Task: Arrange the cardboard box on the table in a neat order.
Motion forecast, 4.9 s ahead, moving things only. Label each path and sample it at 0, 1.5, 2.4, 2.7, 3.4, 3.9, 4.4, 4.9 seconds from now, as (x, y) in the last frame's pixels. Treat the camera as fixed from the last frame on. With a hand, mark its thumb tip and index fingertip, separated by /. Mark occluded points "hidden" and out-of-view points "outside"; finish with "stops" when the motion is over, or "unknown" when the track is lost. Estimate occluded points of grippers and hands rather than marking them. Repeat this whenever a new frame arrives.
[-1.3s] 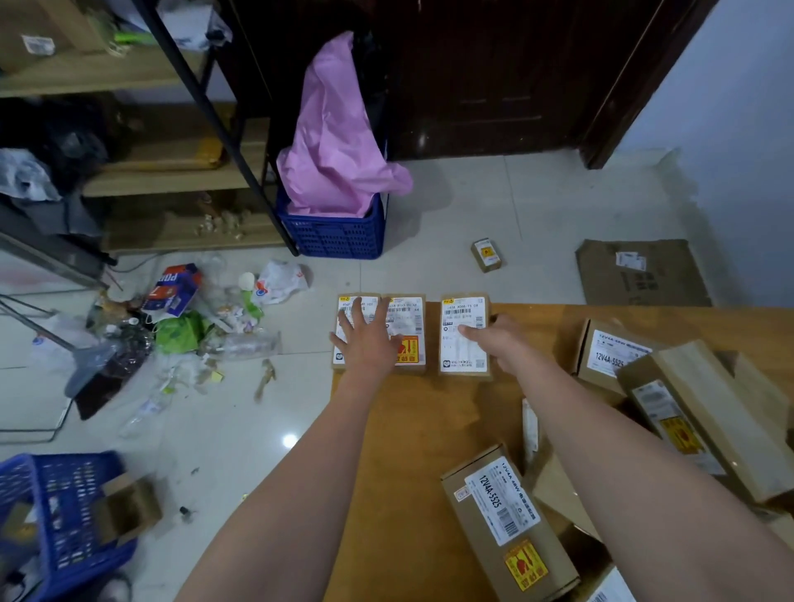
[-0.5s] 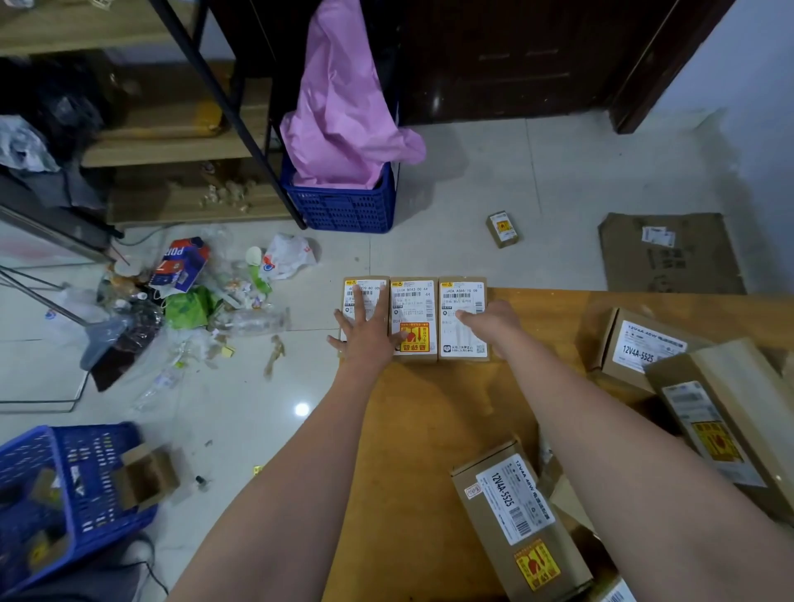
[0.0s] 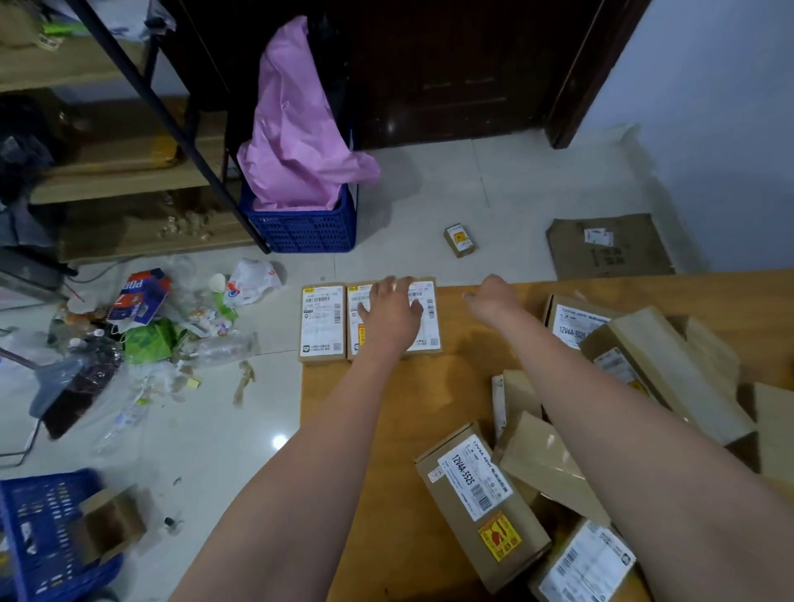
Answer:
small cardboard box with white label: (514, 400) (513, 415) (505, 396) (496, 399) (483, 436) (498, 383) (472, 328) (461, 310)
left hand: (414, 300)/(409, 277) (465, 378)/(467, 373) (464, 380)/(450, 362) (461, 386)/(448, 377) (462, 379)/(440, 356) (424, 342)/(420, 335) (323, 330)/(302, 304) (344, 322)/(297, 292)
right hand: (467, 291)/(478, 298) (486, 394)/(504, 385) (511, 368)/(513, 316) (508, 370)/(508, 319) (489, 407)/(497, 359) (484, 363)/(493, 341) (463, 316)/(475, 314) (456, 302)/(466, 303)

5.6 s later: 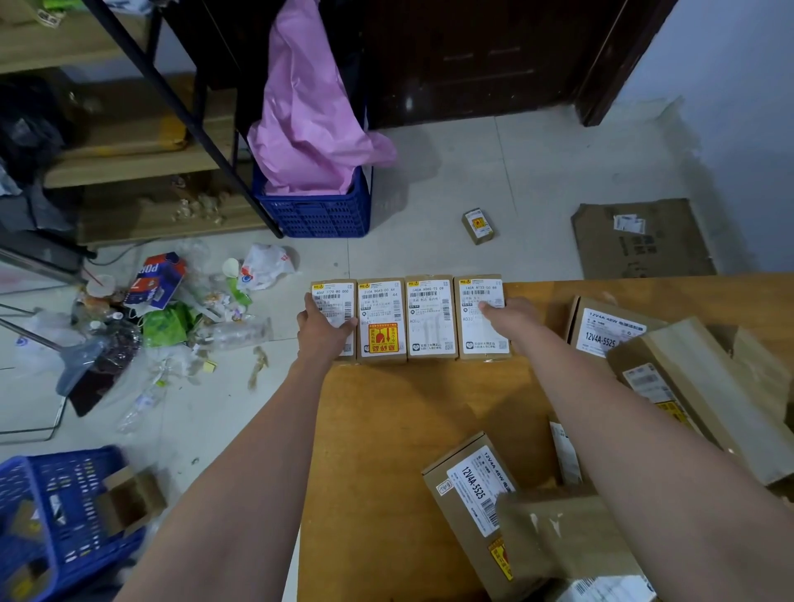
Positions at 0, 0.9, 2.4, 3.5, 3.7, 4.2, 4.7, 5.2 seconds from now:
small labelled cardboard box with handwriting: (567, 452) (567, 452) (549, 411) (380, 478) (377, 489) (344, 466) (334, 433) (331, 422)
left hand: (356, 320)/(306, 295) (470, 347)/(451, 320) (511, 443)/(481, 387) (362, 443)/(348, 414) (369, 447)/(353, 414) (315, 416)/(301, 405) (314, 420)/(310, 411) (311, 412)/(305, 401)
right hand: (479, 303)/(487, 311) (554, 347)/(563, 330) (532, 405)/(556, 351) (400, 449)/(426, 390) (383, 485)/(392, 427) (343, 465)/(364, 443) (344, 435)/(357, 426) (348, 420)/(360, 412)

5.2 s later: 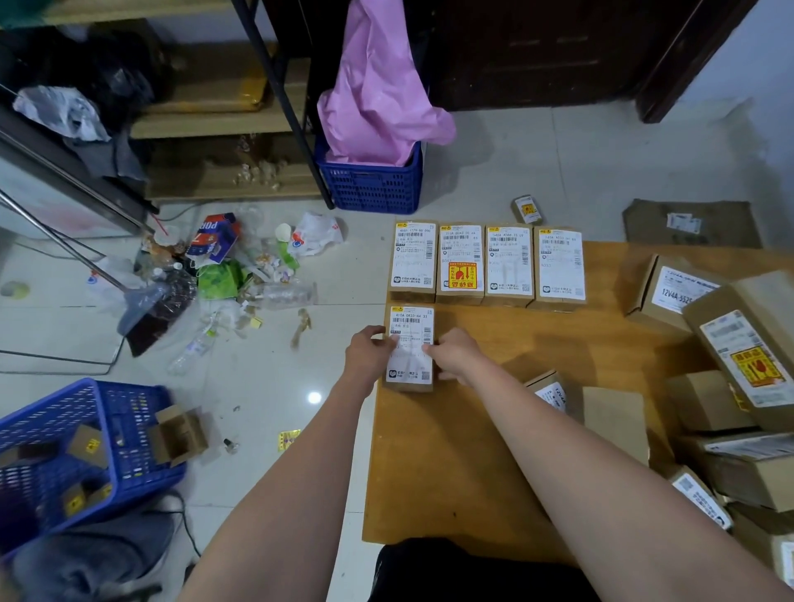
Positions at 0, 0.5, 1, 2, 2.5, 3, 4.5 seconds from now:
small taped cardboard box with white label: (615, 422) (615, 422) (615, 422) (615, 422) (612, 455) (615, 401) (531, 326)
left hand: (393, 335)/(384, 328) (394, 327)/(384, 322) (391, 324)/(387, 320) (607, 345)/(602, 331) (620, 419)/(575, 381) (630, 366)/(602, 351) (516, 358)/(502, 346)
right hand: (424, 348)/(432, 346) (425, 340)/(429, 341) (427, 336)/(430, 338) (657, 349)/(652, 340) (612, 412)/(626, 409) (635, 339)/(640, 355) (557, 291)/(574, 278)

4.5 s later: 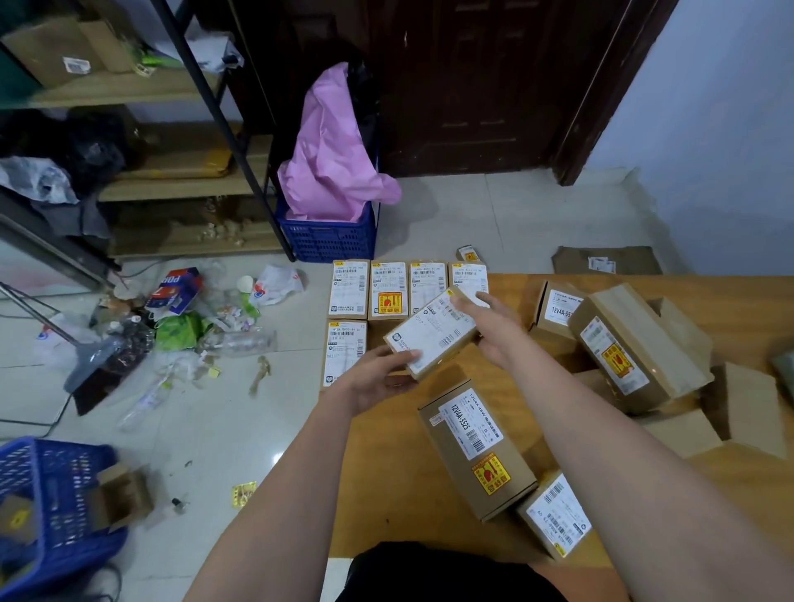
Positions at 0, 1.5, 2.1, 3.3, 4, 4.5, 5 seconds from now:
small taped cardboard box with white label: (432, 333) (389, 361) (390, 360) (384, 355) stops
small cardboard box with white label and yellow side sticker: (557, 515) (557, 515) (557, 515) (557, 515) (582, 513) (579, 513) (566, 485)
left hand: (420, 359)/(415, 354) (335, 368)/(329, 348) (342, 365)/(331, 339) (527, 387)/(525, 390) (562, 458)/(554, 454) (570, 470)/(576, 478) (554, 455)/(544, 439)
right hand: (450, 304)/(470, 296) (398, 352)/(404, 358) (395, 352)/(405, 367) (551, 383)/(549, 387) (601, 488)/(609, 490) (600, 486)/(601, 506) (595, 461)/(593, 475)

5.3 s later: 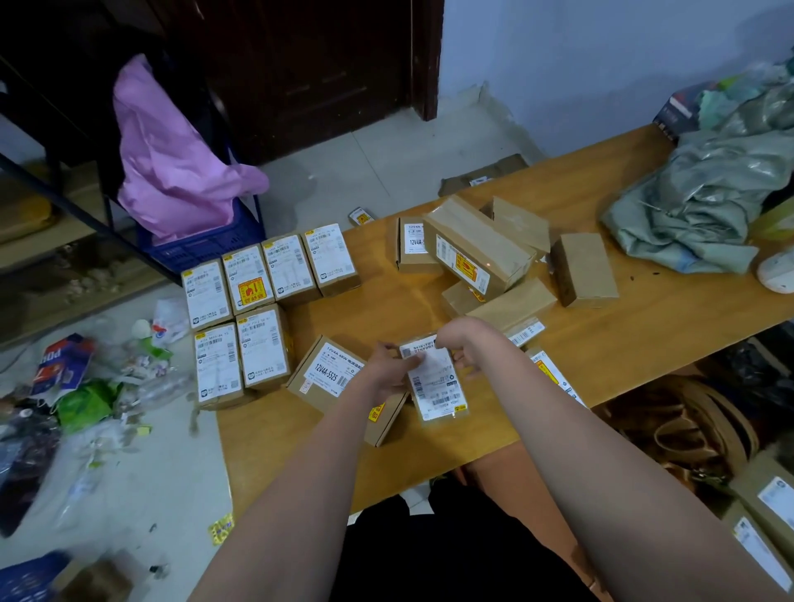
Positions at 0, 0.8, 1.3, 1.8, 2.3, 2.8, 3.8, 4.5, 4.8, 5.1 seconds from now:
small cardboard box with white label and yellow side sticker: (434, 379) (357, 327) (355, 320) (352, 322) (327, 323) (299, 333) (285, 312) (289, 326) (304, 318) (305, 329)
flat cardboard box labelled 12V4A-5525 with yellow sticker: (346, 389) (346, 389) (358, 384) (374, 388) (381, 399) stops
left hand: (425, 358)/(402, 351) (338, 342)/(335, 350) (352, 404)/(323, 373) (348, 415)/(335, 368) (276, 382)/(265, 365) (217, 387)/(192, 368) (235, 307)/(228, 301) (264, 323)/(263, 328) (230, 358)/(209, 339) (243, 367)/(203, 342)
right hand: (441, 341)/(443, 352) (370, 322)/(384, 318) (364, 295)/(379, 296) (356, 293)/(369, 294) (333, 292)/(350, 296) (286, 294)/(301, 285) (250, 278)/(275, 259) (288, 317)/(301, 317) (300, 306)/(313, 307) (301, 315)/(313, 316)

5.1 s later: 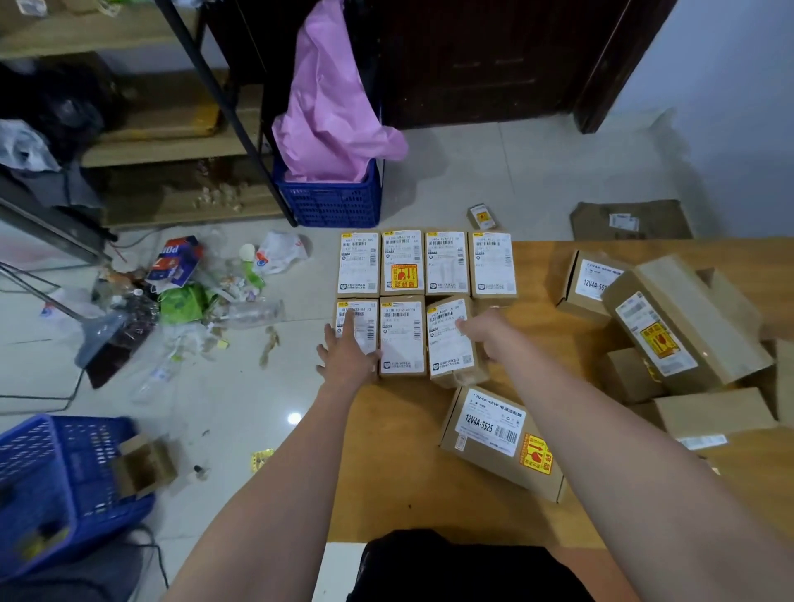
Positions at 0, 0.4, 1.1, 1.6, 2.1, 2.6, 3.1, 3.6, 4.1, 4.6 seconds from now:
small cardboard box with white label: (633, 375) (633, 375) (633, 375) hidden hidden hidden hidden (635, 369) (644, 405) (562, 379)
left hand: (378, 352)/(347, 312) (382, 354)/(349, 309) (377, 319)/(334, 288) (371, 299)/(336, 276) (369, 294)/(333, 274) (449, 291)/(435, 272) (586, 356)/(578, 329) (684, 447)/(673, 384) (637, 424)/(644, 380) (527, 383)/(580, 352)
right hand: (457, 323)/(463, 327) (459, 317)/(469, 323) (494, 278)/(513, 261) (488, 276)/(503, 239) (497, 270)/(506, 245) (527, 289)/(551, 252) (617, 367)/(613, 353) (763, 385)/(751, 392) (764, 387)/(755, 397) (602, 372)/(584, 394)

